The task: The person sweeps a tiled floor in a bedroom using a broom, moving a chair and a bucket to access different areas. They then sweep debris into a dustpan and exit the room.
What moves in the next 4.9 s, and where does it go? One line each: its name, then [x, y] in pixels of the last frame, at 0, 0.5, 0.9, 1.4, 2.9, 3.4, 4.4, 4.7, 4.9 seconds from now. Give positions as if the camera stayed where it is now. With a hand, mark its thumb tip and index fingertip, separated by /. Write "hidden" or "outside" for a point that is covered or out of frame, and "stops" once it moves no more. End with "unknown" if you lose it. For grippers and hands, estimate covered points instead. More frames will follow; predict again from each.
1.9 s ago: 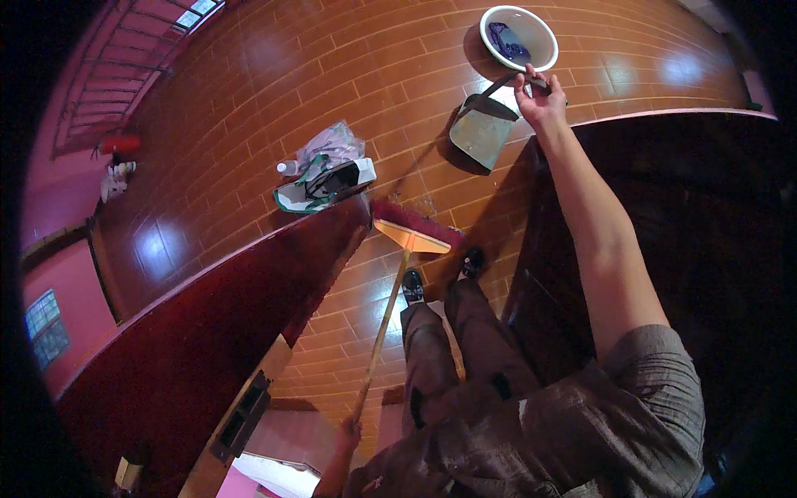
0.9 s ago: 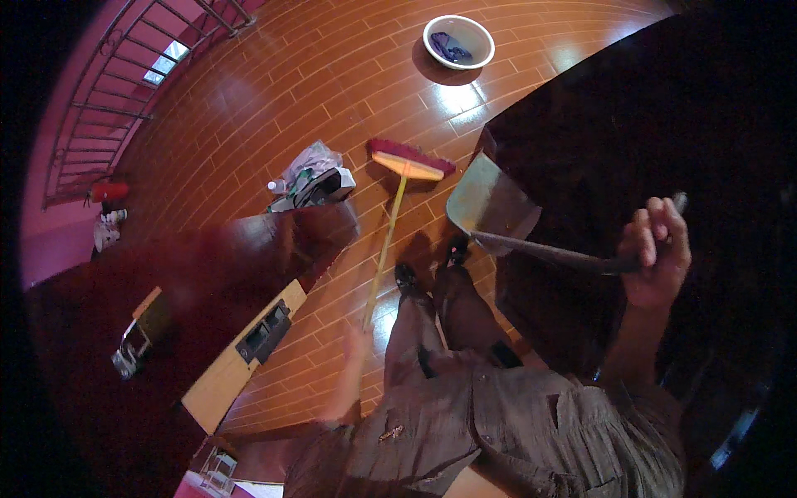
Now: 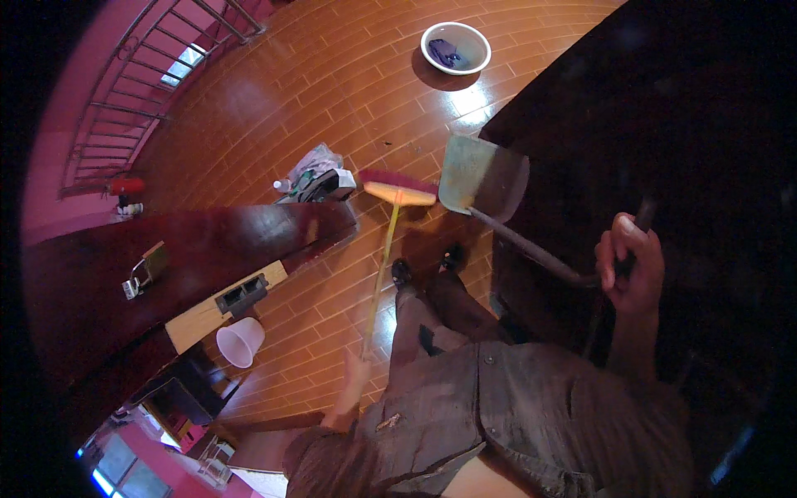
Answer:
broom with red bristles and yellow handle: [394, 220] [394, 175] [393, 148] [438, 145] [413, 87] [324, 58] [269, 45] [315, 35] [300, 40]
long-handled grey dustpan: [483, 184] [499, 170] [512, 213] [492, 218] [448, 182] [450, 129] [393, 78] [366, 52] [354, 35]
left hand: [370, 353]/[363, 347] [383, 299]/[381, 301] [377, 248]/[373, 260] [339, 181]/[333, 177] [320, 87]/[313, 86] [250, 70]/[249, 71] [216, 66]/[214, 64] [260, 68]/[256, 69] [239, 78]/[234, 82]
right hand: [626, 217]/[623, 249] [605, 194]/[603, 221] [562, 206]/[559, 231] [517, 269]/[519, 277] [523, 275]/[529, 279] [518, 190]/[518, 190] [488, 63]/[496, 71] [472, 19]/[482, 24] [458, 5]/[465, 10]

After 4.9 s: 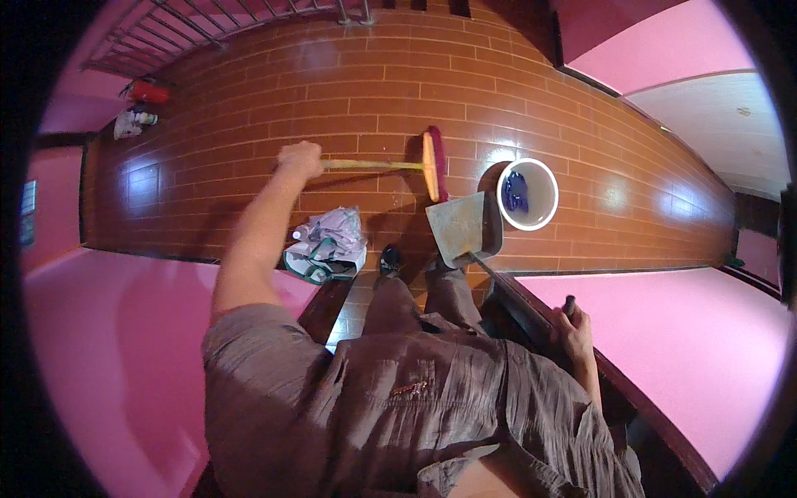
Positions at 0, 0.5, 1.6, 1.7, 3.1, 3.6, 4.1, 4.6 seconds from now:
broom with red bristles and yellow handle: [411, 166] [397, 201] [391, 179] [387, 174] [454, 92] [390, 66] [354, 54] [439, 60]
long-handled grey dustpan: [464, 230] [506, 189] [486, 192] [480, 194] [530, 123] [507, 88] [453, 86] [455, 79]
left hand: [321, 167]/[313, 160] [334, 329]/[330, 325] [384, 299]/[380, 303] [380, 288]/[376, 292] [376, 107]/[373, 104] [294, 107]/[287, 112] [322, 146]/[318, 151] [403, 155]/[396, 162]
right hand: [559, 310]/[558, 318] [584, 232]/[583, 242] [576, 217]/[579, 226] [571, 214]/[574, 224] [640, 162]/[643, 175] [566, 120]/[572, 127] [470, 102]/[475, 106] [446, 101]/[453, 105]

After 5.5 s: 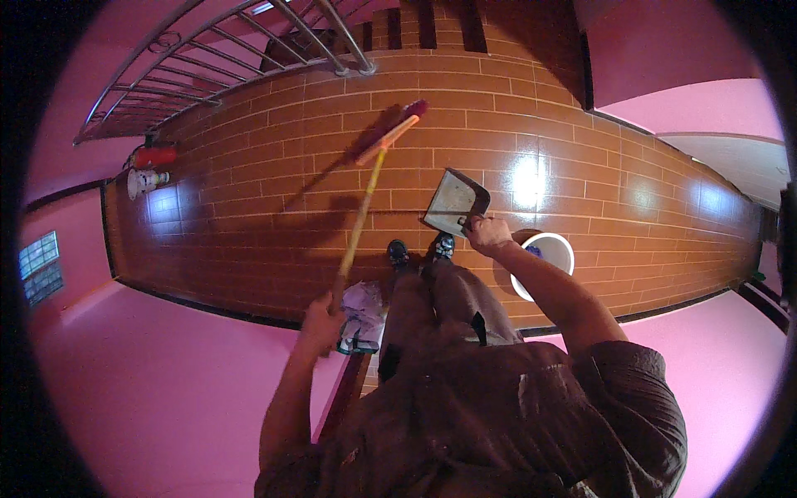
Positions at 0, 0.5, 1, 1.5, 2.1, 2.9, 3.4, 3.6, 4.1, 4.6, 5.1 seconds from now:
broom with red bristles and yellow handle: [376, 169] [446, 201] [433, 213] [389, 232] [403, 215] [460, 204] [454, 224] [466, 208] [310, 164] [240, 197] [220, 204]
long-handled grey dustpan: [456, 203] [465, 207] [469, 209] [471, 207] [466, 208] [483, 220] [479, 222] [479, 227] [432, 199] [351, 182] [342, 173]
left hand: [343, 315]/[339, 310] [399, 338]/[394, 329] [398, 347]/[397, 345] [366, 385]/[365, 367] [363, 388]/[361, 371] [405, 329]/[402, 319] [392, 351]/[397, 341] [382, 353]/[386, 349] [295, 370]/[292, 365] [233, 355]/[232, 352] [188, 304]/[191, 289]
right hand: [467, 231]/[477, 227] [468, 235]/[478, 231] [490, 239]/[496, 232] [508, 234]/[512, 227] [510, 237]/[516, 232] [506, 246]/[516, 246] [507, 249]/[514, 248] [506, 241]/[516, 237] [483, 219]/[496, 216] [422, 166]/[439, 169] [386, 143]/[405, 140]

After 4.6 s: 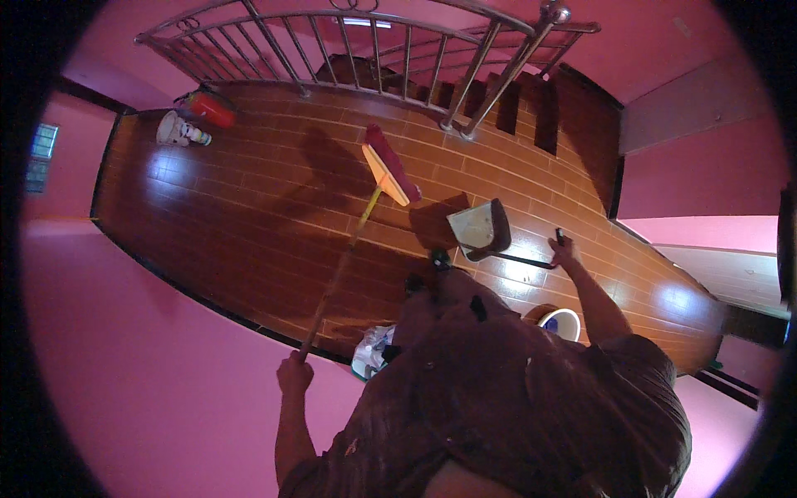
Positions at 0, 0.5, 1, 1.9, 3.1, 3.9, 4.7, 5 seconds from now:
broom with red bristles and yellow handle: [372, 202] [350, 199] [323, 200] [282, 183] [313, 199] [286, 141] [326, 155] [332, 170]
long-handled grey dustpan: [479, 230] [462, 219] [462, 203] [427, 204] [443, 209] [425, 188] [404, 165] [404, 165]
left hand: [302, 364]/[299, 360] [264, 290]/[271, 275] [243, 257]/[240, 253] [213, 254]/[216, 247] [299, 335]/[291, 306] [270, 251]/[268, 234] [297, 279]/[297, 269] [355, 272]/[341, 258]
right hand: [548, 239]/[553, 244] [516, 211]/[524, 213] [527, 208]/[540, 213] [529, 195]/[538, 203] [522, 212]/[528, 219] [486, 196]/[497, 203] [416, 170]/[431, 170] [407, 173]/[421, 173]

